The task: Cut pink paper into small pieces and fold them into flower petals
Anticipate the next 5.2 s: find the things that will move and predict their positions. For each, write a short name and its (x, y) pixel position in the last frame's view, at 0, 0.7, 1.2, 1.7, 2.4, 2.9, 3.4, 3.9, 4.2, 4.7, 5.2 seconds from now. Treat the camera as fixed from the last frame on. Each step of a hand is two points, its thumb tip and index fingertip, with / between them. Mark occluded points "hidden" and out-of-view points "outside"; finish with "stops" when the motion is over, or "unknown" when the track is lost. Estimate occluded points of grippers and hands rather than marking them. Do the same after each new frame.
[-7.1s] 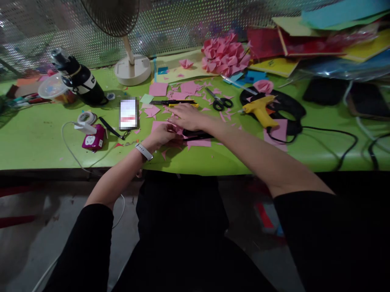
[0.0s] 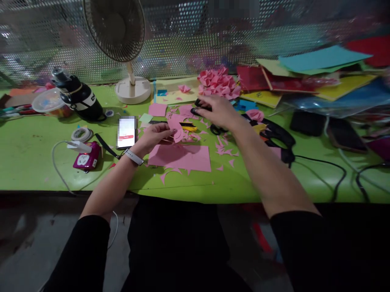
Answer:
right hand: (195, 113)/(191, 101) (188, 141)/(181, 128) (188, 140)/(180, 129) (185, 140)/(180, 133) (183, 143)/(178, 132) (183, 142)/(178, 135) (182, 141)/(177, 135) (182, 141)/(177, 136) (182, 141)/(178, 136) (183, 141)/(177, 135) (183, 139)/(186, 127)

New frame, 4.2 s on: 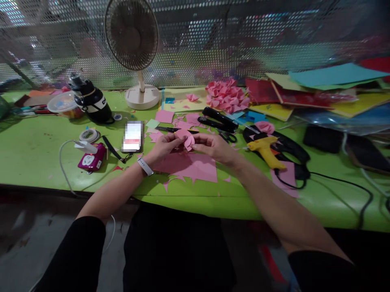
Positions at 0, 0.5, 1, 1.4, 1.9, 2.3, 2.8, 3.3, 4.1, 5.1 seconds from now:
left hand: (187, 137)/(182, 143) (187, 136)/(181, 143) (186, 136)/(183, 141) (185, 136)/(183, 140) (186, 137)/(184, 142) (186, 137)/(183, 142) (187, 138)/(183, 144) (192, 141)/(186, 150) (193, 149)/(188, 150) (185, 139)/(188, 133)
right hand: (189, 148)/(184, 142) (189, 148)/(184, 142) (189, 145)/(193, 134) (189, 147)/(191, 142) (189, 147)/(192, 143) (189, 147)/(192, 144) (189, 148)/(191, 145) (191, 149)/(189, 134) (190, 149)/(187, 144) (189, 142)/(191, 143)

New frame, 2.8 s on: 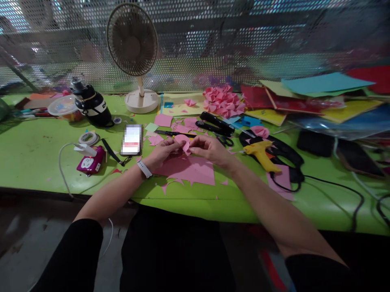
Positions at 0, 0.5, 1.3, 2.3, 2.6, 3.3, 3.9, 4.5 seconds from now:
left hand: (186, 142)/(181, 147) (190, 145)/(184, 153) (192, 153)/(186, 153) (183, 143)/(186, 137) stops
right hand: (187, 151)/(189, 148) (189, 152)/(187, 138) (189, 152)/(185, 147) (187, 146)/(189, 146) (189, 143)/(191, 140) (190, 142)/(190, 143) stops

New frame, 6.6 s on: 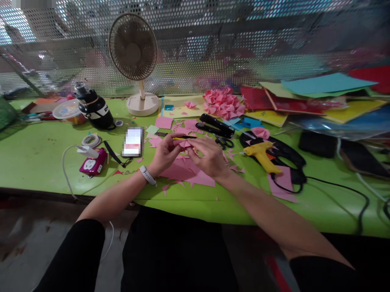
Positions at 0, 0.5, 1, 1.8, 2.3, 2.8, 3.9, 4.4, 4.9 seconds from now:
left hand: (185, 146)/(185, 136) (187, 150)/(190, 146) (178, 138)/(182, 131) (179, 139)/(181, 136) (179, 139)/(180, 138) (180, 142)/(181, 137) (183, 144)/(185, 139) stops
right hand: (188, 148)/(182, 144) (190, 146)/(184, 147) (193, 142)/(189, 141) (191, 145)/(187, 143) (192, 145)/(188, 143) (192, 144)/(187, 144) (192, 143)/(186, 144) (202, 136)/(195, 130) (198, 139)/(193, 134)

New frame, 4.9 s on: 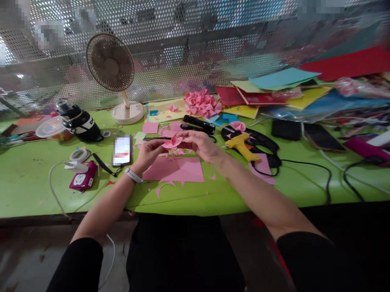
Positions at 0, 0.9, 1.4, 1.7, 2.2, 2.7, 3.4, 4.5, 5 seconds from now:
left hand: (169, 145)/(170, 143) (170, 147)/(170, 145) (168, 147)/(171, 143) (169, 149)/(171, 143) (168, 148)/(170, 133) (170, 146)/(172, 143) (167, 146)/(171, 140) (170, 152)/(173, 154) (171, 152)/(174, 144)
right hand: (182, 141)/(177, 137) (177, 147)/(173, 142) (177, 146)/(173, 140) (177, 145)/(174, 136) (176, 144)/(175, 127) (176, 144)/(174, 129) (179, 144)/(173, 139) (175, 150)/(175, 153) (175, 148)/(174, 152)

